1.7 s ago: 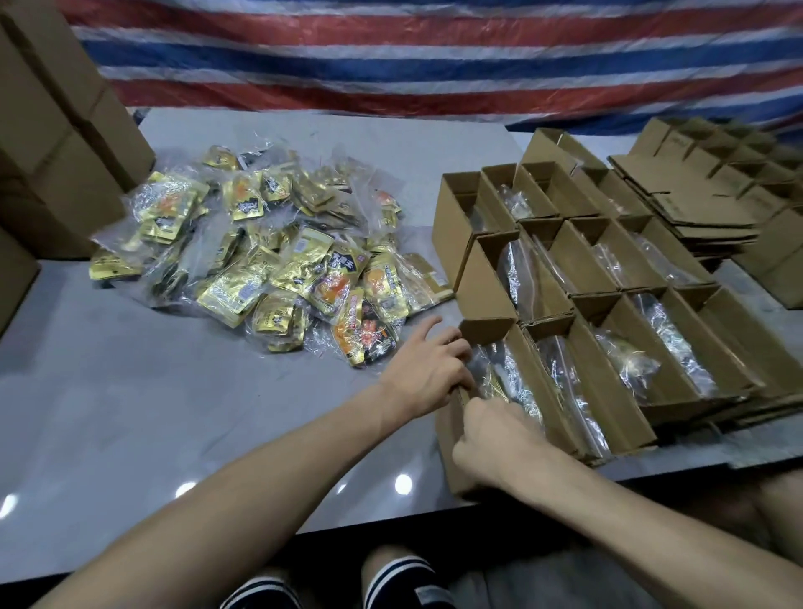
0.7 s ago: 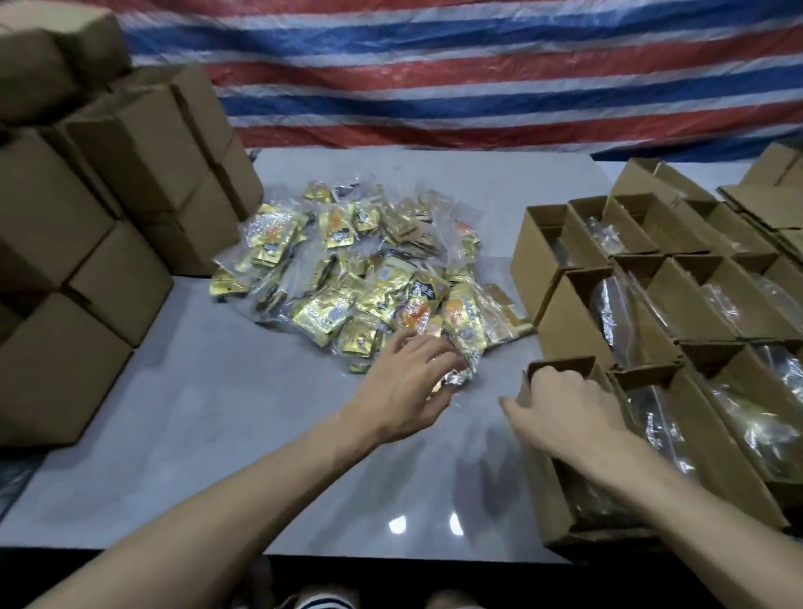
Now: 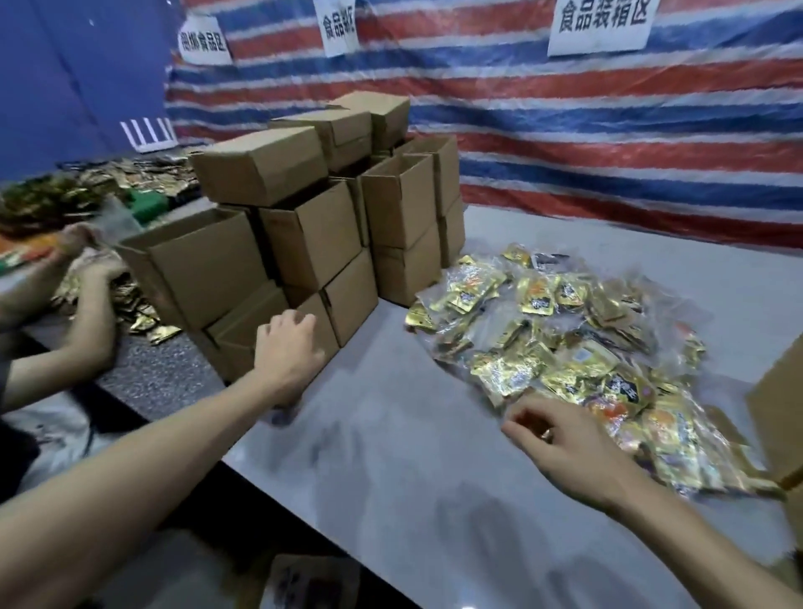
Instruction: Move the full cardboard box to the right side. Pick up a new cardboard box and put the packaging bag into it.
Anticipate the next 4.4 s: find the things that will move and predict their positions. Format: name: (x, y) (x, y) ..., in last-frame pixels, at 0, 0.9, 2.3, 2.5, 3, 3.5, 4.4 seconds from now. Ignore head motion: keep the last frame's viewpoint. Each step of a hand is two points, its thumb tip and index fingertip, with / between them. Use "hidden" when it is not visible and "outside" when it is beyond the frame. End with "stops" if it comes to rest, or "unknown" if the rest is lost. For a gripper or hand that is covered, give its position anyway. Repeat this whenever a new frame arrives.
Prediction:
open cardboard box: (276, 345) (328, 393) (580, 551) (575, 543) (565, 531) (576, 533) (574, 537)
left hand: (324, 349)/(318, 326) (345, 380)/(349, 389) (511, 512)/(547, 511) (528, 553)/(537, 438) (513, 579)/(504, 495) (519, 583)/(517, 525) (515, 586)/(511, 536)
right hand: (503, 424)/(510, 440) (537, 468)/(537, 484) (610, 523)/(615, 528) (604, 527)/(606, 517) (654, 439)/(650, 448) (674, 484)/(680, 483) (629, 438)/(630, 444)

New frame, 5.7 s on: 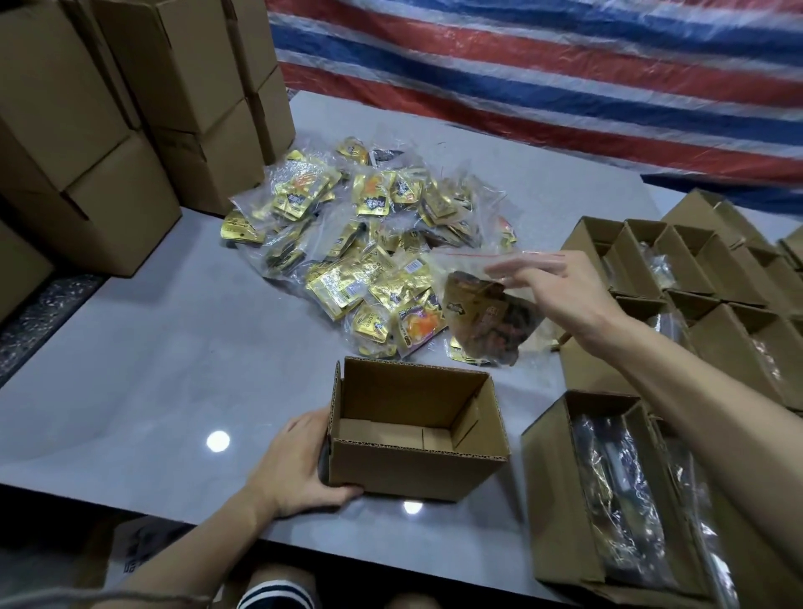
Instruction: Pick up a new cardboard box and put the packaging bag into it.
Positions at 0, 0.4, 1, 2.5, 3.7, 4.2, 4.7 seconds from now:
clear bag of gold snack packets: (487, 311) (486, 283) (445, 325) (430, 403) (423, 408) stops
left hand: (359, 491)/(355, 424) (365, 487)/(360, 412) (388, 256)/(410, 251) (396, 381)/(392, 374) (431, 411)/(385, 421) (409, 383)/(396, 378) (363, 474)/(344, 398)
right hand: (518, 276)/(486, 270) (538, 231)/(515, 224) (497, 263)/(474, 259) (496, 379)/(477, 375) (439, 418)/(480, 459) (449, 408)/(461, 431) (521, 326)/(518, 318)

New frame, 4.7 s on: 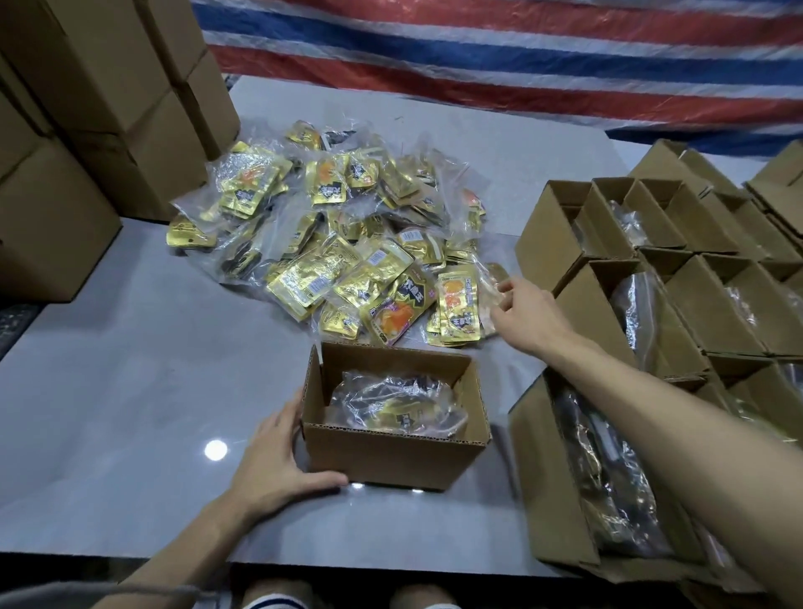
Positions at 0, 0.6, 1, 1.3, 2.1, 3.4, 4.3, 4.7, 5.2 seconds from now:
clear bag of gold snack packets: (496, 291) (496, 302) (506, 306) (501, 272) (409, 256) (378, 399) (377, 386) (369, 399) (375, 408)
right hand: (494, 304)/(491, 295) (499, 317)/(506, 314) (491, 277)/(491, 287) (520, 236)/(523, 238) (511, 131)/(518, 149) (443, 382)/(446, 376) (398, 399)/(380, 373) (355, 400)/(369, 377) (332, 410)/(359, 417)

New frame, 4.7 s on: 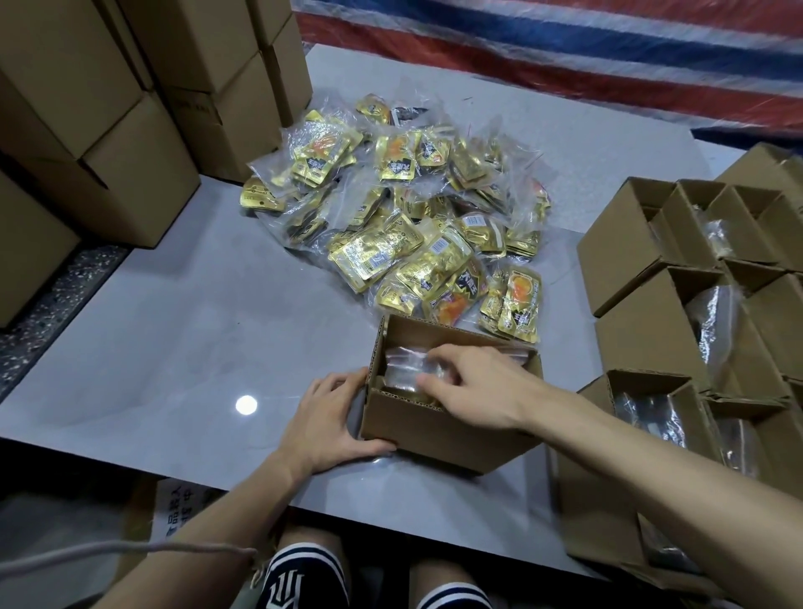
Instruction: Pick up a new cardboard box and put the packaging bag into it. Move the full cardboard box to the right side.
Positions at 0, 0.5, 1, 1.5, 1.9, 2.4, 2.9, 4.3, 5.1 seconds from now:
open cardboard box: (452, 399) (451, 404) (450, 398) (447, 398) (444, 419) (517, 291) (613, 293) (616, 324) (616, 324)
clear bag of gold snack packets: (427, 374) (431, 383) (428, 385) (445, 396) (450, 429) (525, 292) (619, 289) (621, 320) (621, 320)
left hand: (393, 444)/(375, 377) (391, 448)/(378, 380) (393, 444)/(378, 381) (384, 451)/(383, 405) (401, 467)/(383, 462) (530, 313)/(500, 302) (582, 315)/(602, 313) (375, 277)/(365, 258) outside
right hand: (415, 373)/(426, 354) (394, 379)/(412, 390) (408, 351)/(418, 377) (471, 338)/(472, 314) (481, 390)/(494, 405) (563, 295)/(566, 321) (659, 285)/(666, 304) (551, 317)/(543, 305) (382, 309)/(367, 307)

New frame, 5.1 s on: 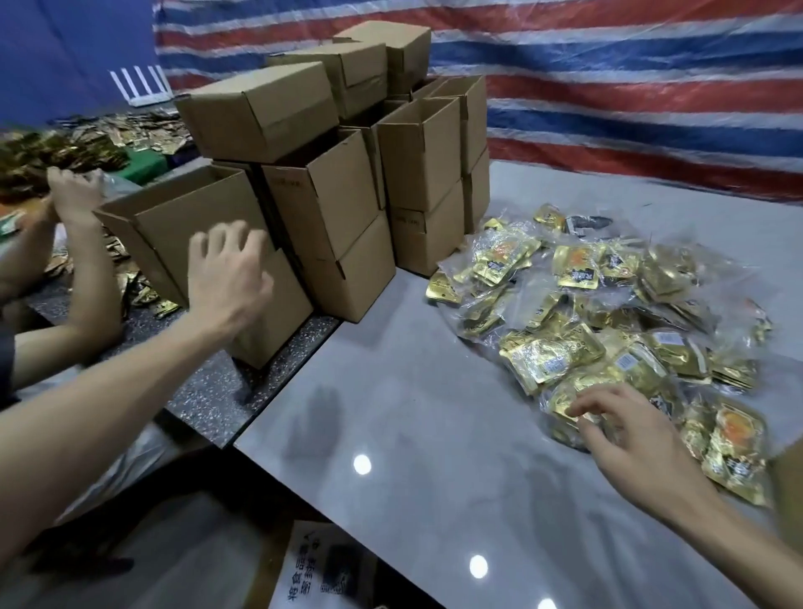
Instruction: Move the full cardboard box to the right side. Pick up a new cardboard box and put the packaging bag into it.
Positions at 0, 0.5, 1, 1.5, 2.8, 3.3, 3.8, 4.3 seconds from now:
open cardboard box: (182, 232) (212, 234) (301, 263) (607, 461) (658, 532) (659, 532) (681, 542) outside
clear bag of large gold snack packets: (627, 383) (627, 383) (627, 383) (627, 383) (627, 383) (633, 409) (645, 369) outside
left hand: (258, 280)/(252, 243) (178, 224)/(166, 222) (280, 229)/(273, 219) (529, 462)/(527, 457) (612, 386)/(592, 374) (627, 407)/(617, 389) (631, 370)/(638, 344) (753, 344)/(784, 295)
right hand: (580, 427)/(568, 424) (566, 397)/(552, 398) (597, 396)/(579, 392) (655, 423)/(669, 387) (720, 530)/(698, 508) (718, 531)/(696, 508) (682, 479)/(690, 462) outside/(796, 371)

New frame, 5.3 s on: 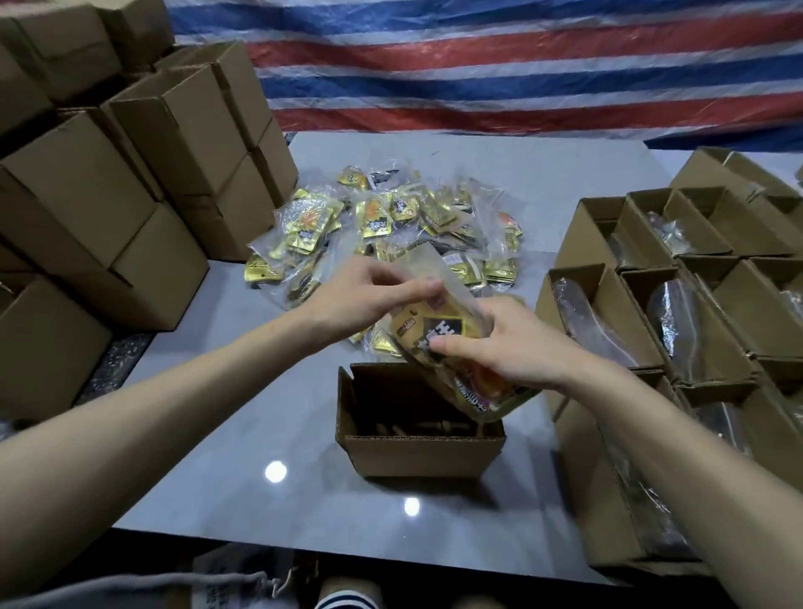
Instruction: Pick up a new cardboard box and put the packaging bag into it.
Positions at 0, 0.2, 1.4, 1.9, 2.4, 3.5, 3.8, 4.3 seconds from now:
open cardboard box: (418, 424) (418, 424) (418, 424) (418, 424) (418, 424) (439, 400) (406, 405) (398, 386)
clear bag of large gold snack packets: (452, 339) (447, 347) (439, 369) (439, 395) (432, 393) (444, 432) (416, 449) (417, 421)
left hand: (442, 279)/(440, 302) (434, 283)/(434, 307) (408, 338)/(399, 340) (406, 375)/(403, 378) (399, 370)/(399, 366) (416, 437)/(406, 441) (404, 447)/(377, 445) (406, 431)/(383, 431)
right hand: (426, 337)/(423, 326) (425, 342)/(419, 321) (493, 331)/(494, 333) (481, 375)/(473, 372) (437, 383)/(463, 409) (495, 274)/(482, 307) (460, 349)/(463, 357) (461, 357)/(459, 353)

